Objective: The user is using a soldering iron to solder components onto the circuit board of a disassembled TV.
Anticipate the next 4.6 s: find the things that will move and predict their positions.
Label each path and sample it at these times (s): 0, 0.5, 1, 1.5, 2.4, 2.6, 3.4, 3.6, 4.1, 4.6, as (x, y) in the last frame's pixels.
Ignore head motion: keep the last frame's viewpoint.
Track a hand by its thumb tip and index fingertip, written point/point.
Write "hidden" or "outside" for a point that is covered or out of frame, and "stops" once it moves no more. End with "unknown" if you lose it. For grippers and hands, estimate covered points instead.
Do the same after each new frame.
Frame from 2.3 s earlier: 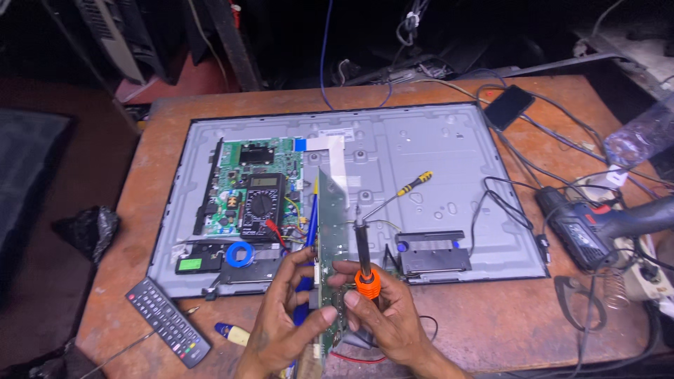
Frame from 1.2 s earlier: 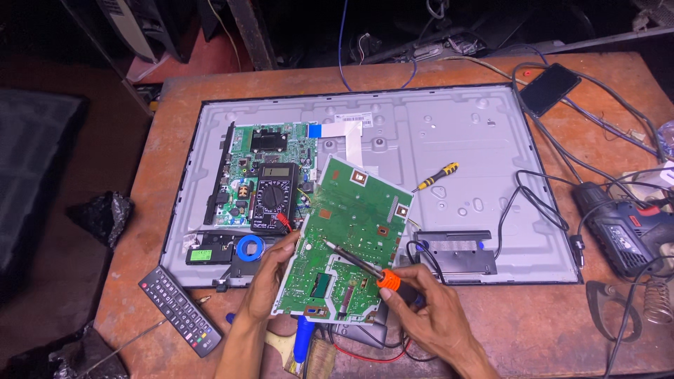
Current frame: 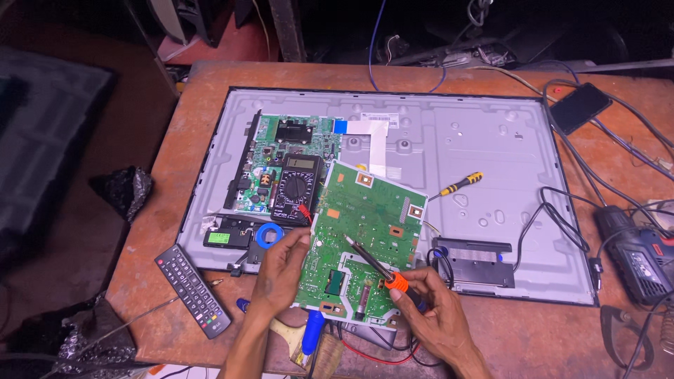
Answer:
green circuit board: (360, 245) (360, 251) (351, 256) (359, 252) (371, 216) (371, 217) (365, 222) stops
orange and black soldering iron: (393, 280) (383, 268) (377, 271) (386, 274) (401, 254) (398, 255) (392, 258) (389, 259) (389, 255) (377, 259)
blue solder wire spool: (270, 236) (270, 236) (270, 236) (270, 236) (270, 236) (270, 236) (266, 236) (268, 236) (284, 252) (336, 284)
left hand: (305, 239)/(320, 237) (304, 243)/(309, 223) (297, 253)/(304, 243) (313, 245)/(317, 237) (324, 211)/(321, 194) (320, 211)/(318, 198) (278, 244)/(266, 213) (276, 243)/(267, 215) (293, 248)/(296, 240) (347, 282)/(349, 275)
right hand: (393, 293)/(399, 280) (385, 282)/(387, 271) (378, 286)/(381, 272) (385, 289)/(390, 273) (399, 271)/(406, 255) (397, 271)/(403, 256) (390, 275)/(397, 259) (388, 276)/(394, 259) (389, 274)/(396, 262) (369, 285)/(375, 258)

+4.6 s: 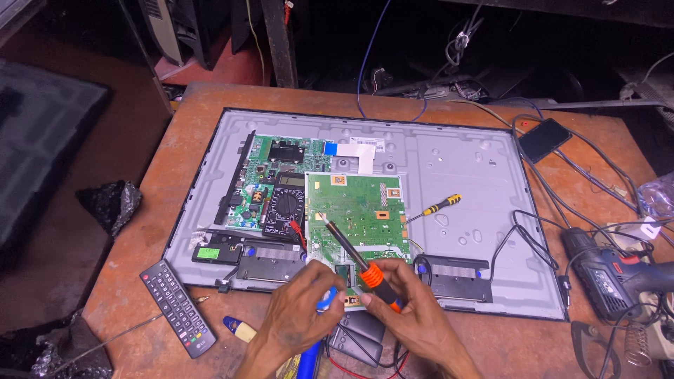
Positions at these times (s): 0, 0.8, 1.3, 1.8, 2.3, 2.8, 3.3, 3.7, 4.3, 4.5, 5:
orange and black soldering iron: (369, 273) (383, 274) (382, 290) stops
blue solder wire spool: (327, 299) (294, 275) (301, 275) (301, 276) (302, 276) stops
left hand: (340, 295)/(342, 288) (312, 270)/(305, 262) (313, 269)/(311, 257) (315, 270)/(313, 257) (316, 270)/(313, 258) (318, 271)/(314, 256) stops
right hand: (362, 298)/(367, 272) (389, 293)/(391, 266) (394, 311)/(388, 294) (389, 310)/(385, 292) stops

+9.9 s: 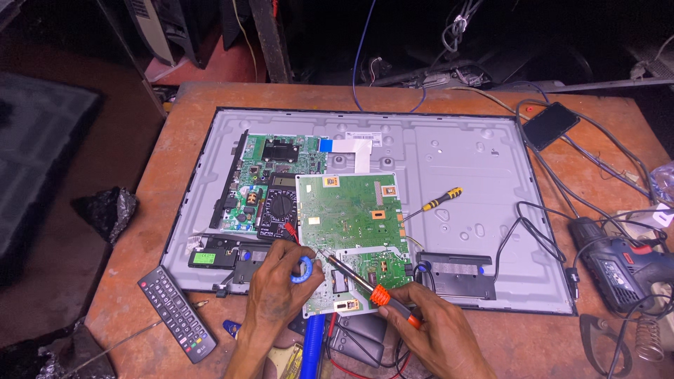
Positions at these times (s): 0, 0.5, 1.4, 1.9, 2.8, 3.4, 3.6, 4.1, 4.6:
orange and black soldering iron: (376, 294) (377, 293) (380, 292) (380, 292) (380, 291) (374, 285) (370, 288) (368, 290) (387, 285)
blue solder wire spool: (301, 270) (299, 276) (300, 270) (303, 268) (304, 266) (343, 319) (344, 323) (340, 330) (291, 282)
left hand: (316, 265)/(313, 258) (311, 273)/(311, 270) (312, 269)/(309, 258) (314, 266)/(310, 254) (316, 266)/(310, 250) (365, 320)/(360, 311) (369, 323)/(361, 315) (368, 337)/(357, 316) (310, 270)/(309, 266)
right hand: (386, 314)/(388, 302) (387, 313)/(390, 303) (388, 310)/(391, 303) (389, 309)/(392, 302) (390, 309)/(392, 300) (379, 312)/(384, 288) (373, 315)/(378, 290) (372, 317)/(379, 295) (392, 307)/(398, 292)

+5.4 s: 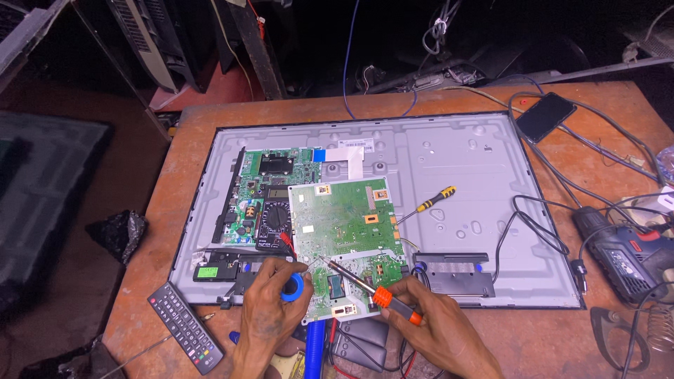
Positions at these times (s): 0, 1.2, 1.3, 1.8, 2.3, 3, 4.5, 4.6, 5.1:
right hand: (383, 313)/(389, 306) (385, 308)/(385, 297) stops

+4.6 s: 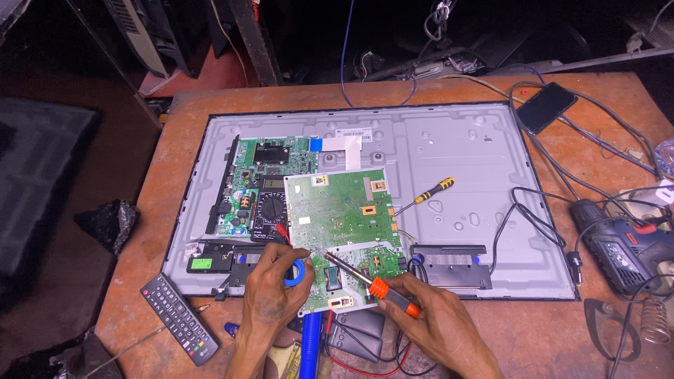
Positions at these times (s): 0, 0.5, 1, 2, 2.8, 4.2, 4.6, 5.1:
green circuit board: (344, 240) (344, 240) (344, 240) (344, 240) (347, 243) (361, 232) stops
orange and black soldering iron: (375, 285) (376, 285) (375, 285) (375, 279) (367, 271) (404, 278) stops
blue solder wire spool: (293, 273) (292, 272) (295, 271) (268, 260) hidden (268, 262) stops
left hand: (308, 262)/(309, 254) (305, 261)/(307, 253) (309, 261)/(309, 253) (283, 253)/(269, 240) (303, 263)/(299, 266) (326, 232)/(333, 225) (320, 229)/(334, 223) (318, 229)/(332, 223)
right hand: (384, 306)/(382, 290) (385, 302)/(381, 288) (386, 302)/(382, 288) (384, 299)/(388, 281) (358, 298)/(365, 277) (409, 289)/(390, 274) (411, 291)/(397, 288) (411, 293)/(398, 282)

